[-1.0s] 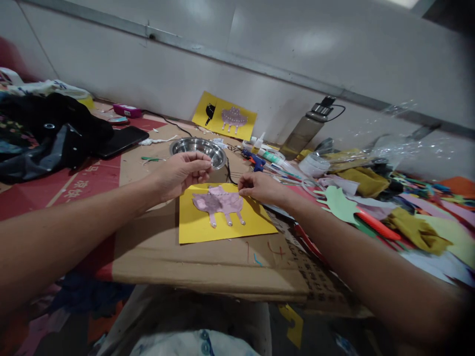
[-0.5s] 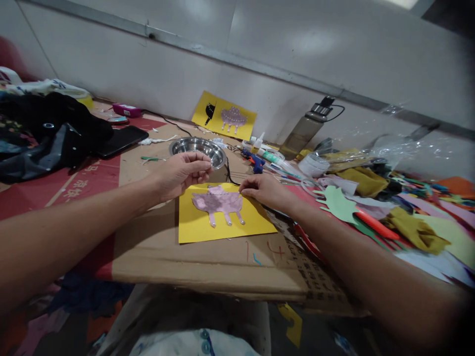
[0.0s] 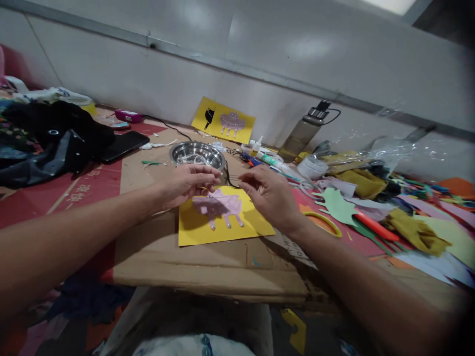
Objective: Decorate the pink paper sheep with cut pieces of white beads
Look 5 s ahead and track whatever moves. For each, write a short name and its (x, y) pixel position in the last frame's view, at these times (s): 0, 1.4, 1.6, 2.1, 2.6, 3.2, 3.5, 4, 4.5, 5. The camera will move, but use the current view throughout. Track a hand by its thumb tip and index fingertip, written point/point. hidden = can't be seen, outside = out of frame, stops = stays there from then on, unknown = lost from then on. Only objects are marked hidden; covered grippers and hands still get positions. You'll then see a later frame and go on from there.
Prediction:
short white bead strand: (220, 179) (226, 186) (224, 187) (221, 188) (221, 188) (220, 187) (220, 185) (212, 173) (190, 157) hidden
left hand: (217, 179)/(220, 176) (222, 185)/(223, 186) (223, 188)/(225, 189) (221, 188)/(223, 188) (221, 188)/(222, 188) (221, 187)/(222, 187) (219, 185)/(221, 185) (214, 179)/(215, 180) (184, 159)/(191, 164) (179, 157)/(172, 160)
right hand: (239, 183)/(236, 182) (237, 188)/(240, 191) (238, 192)/(240, 195) (246, 198)/(243, 201) (242, 197)/(240, 200) (243, 198)/(241, 201) (243, 198)/(241, 200) (253, 195)/(244, 196) (270, 195)/(265, 204) (259, 192)/(248, 196)

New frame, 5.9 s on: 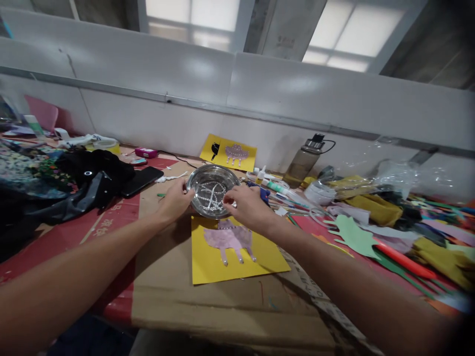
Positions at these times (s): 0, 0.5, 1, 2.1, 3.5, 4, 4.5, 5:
white bead strand: hidden hidden (219, 203) (231, 206) (233, 210) (237, 205) (235, 208) (237, 210)
left hand: (192, 190)/(191, 190) (192, 191)/(191, 191) (192, 191)/(191, 192) (224, 194)/(225, 201) (230, 214)/(229, 212) (230, 207)/(229, 207) (224, 200)/(227, 204) (215, 188)/(218, 192)
right hand: (225, 203)/(224, 207) (223, 203)/(224, 208) (222, 202)/(223, 204) (237, 213)/(238, 213) (237, 215)/(238, 215) (245, 207)/(244, 205) (242, 210)/(239, 210) (240, 211)/(238, 211)

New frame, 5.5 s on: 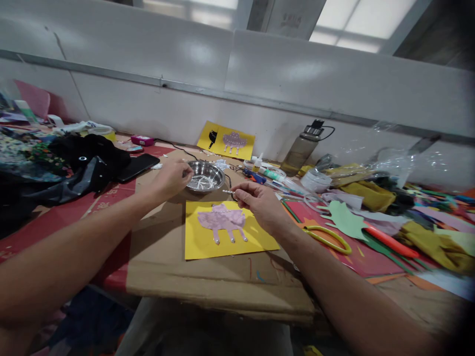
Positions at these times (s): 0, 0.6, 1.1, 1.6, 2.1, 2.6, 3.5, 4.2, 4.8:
white bead strand: (229, 193) (231, 187) (233, 186) (238, 191) (231, 192) (225, 187) (221, 183) (227, 191) (221, 185)
left hand: (192, 174)/(193, 178) (219, 183)/(221, 185) (230, 201)/(240, 189) (238, 214)/(251, 196) (230, 192)/(230, 193) (222, 186)/(220, 187) (217, 182)/(217, 184) (225, 189)/(221, 192) (217, 184)/(216, 186)
right hand: (234, 191)/(231, 191) (236, 189)/(235, 184) (239, 189)/(232, 189) (242, 192)/(238, 196) (234, 190)/(234, 192) (241, 184)/(243, 199) (227, 196)/(232, 200) (235, 195)/(235, 196) (211, 231)/(207, 238)

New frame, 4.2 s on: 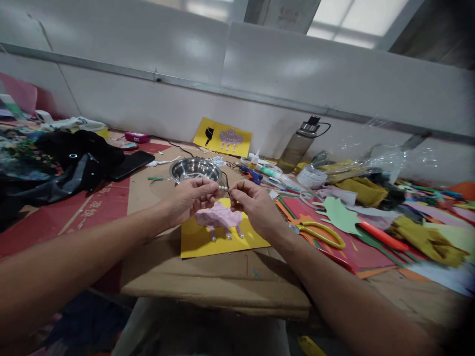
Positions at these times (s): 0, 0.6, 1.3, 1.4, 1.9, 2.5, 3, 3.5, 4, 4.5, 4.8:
white bead strand: (223, 188) (217, 182) (221, 185) (223, 186) (224, 190) (224, 191) (224, 196) (225, 197) (223, 198) (225, 194) (222, 188)
left hand: (221, 187)/(217, 190) (213, 181)/(212, 183) (218, 184)/(215, 187) (220, 185)/(216, 188) (223, 189)/(216, 193) (222, 189)/(216, 194) (224, 195)/(222, 191) (226, 199)/(226, 202) (222, 199)/(223, 204) (223, 191)/(221, 197) (216, 185)/(217, 188)
right hand: (231, 193)/(231, 193) (206, 229)/(203, 237) (224, 195)/(225, 195) (228, 190)/(229, 190) (228, 192)/(229, 197) (228, 193)/(228, 199) (225, 198)/(227, 202) (226, 198)/(226, 202) (224, 200)/(225, 205) (227, 196)/(228, 200) (229, 194)/(231, 198)

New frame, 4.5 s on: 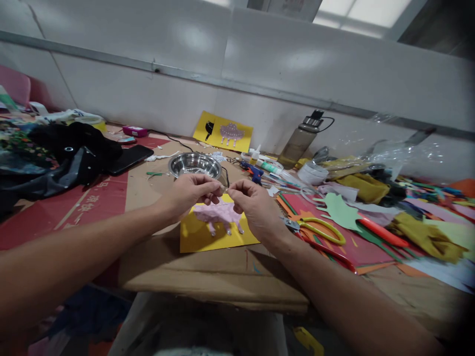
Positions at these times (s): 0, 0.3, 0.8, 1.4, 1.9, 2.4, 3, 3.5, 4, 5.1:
white bead strand: (226, 189) (222, 183) (211, 175) (211, 173) (217, 177) (223, 188) (227, 187) (223, 192) (220, 185) (221, 181)
left hand: (223, 186)/(221, 192) (216, 179)/(217, 183) (203, 169)/(205, 171) (203, 167)/(204, 169) (212, 173)/(211, 175) (218, 185)/(219, 185) (216, 197)/(224, 183) (223, 195)/(221, 201) (220, 187)/(215, 194) (220, 183)/(216, 187)
right hand: (227, 191)/(228, 195) (229, 189)/(231, 193) (231, 188)/(234, 192) (202, 229)/(212, 239) (226, 184)/(224, 190) (227, 183)/(226, 196) (228, 186)/(231, 189) (224, 190)/(227, 188) (256, 186)/(254, 187) (302, 230)/(286, 206)

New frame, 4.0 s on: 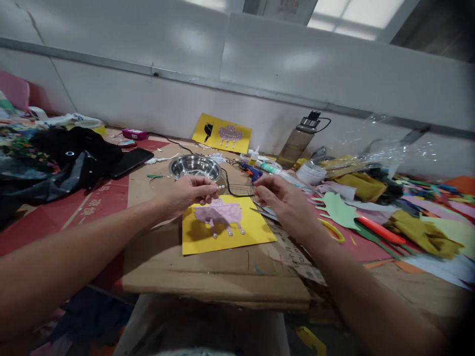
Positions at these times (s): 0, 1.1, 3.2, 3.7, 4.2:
large scissors with red and yellow handles: (300, 227) (303, 220) (248, 208) (250, 212) (302, 227)
left hand: (220, 189)/(216, 195) (221, 185)/(217, 189) (219, 180)/(216, 186) (220, 181)/(215, 187) (219, 184)/(212, 188)
right hand: (256, 187)/(254, 188) (302, 230)/(285, 207) (238, 214)/(233, 206) (238, 219)/(235, 210) (290, 232)/(290, 218)

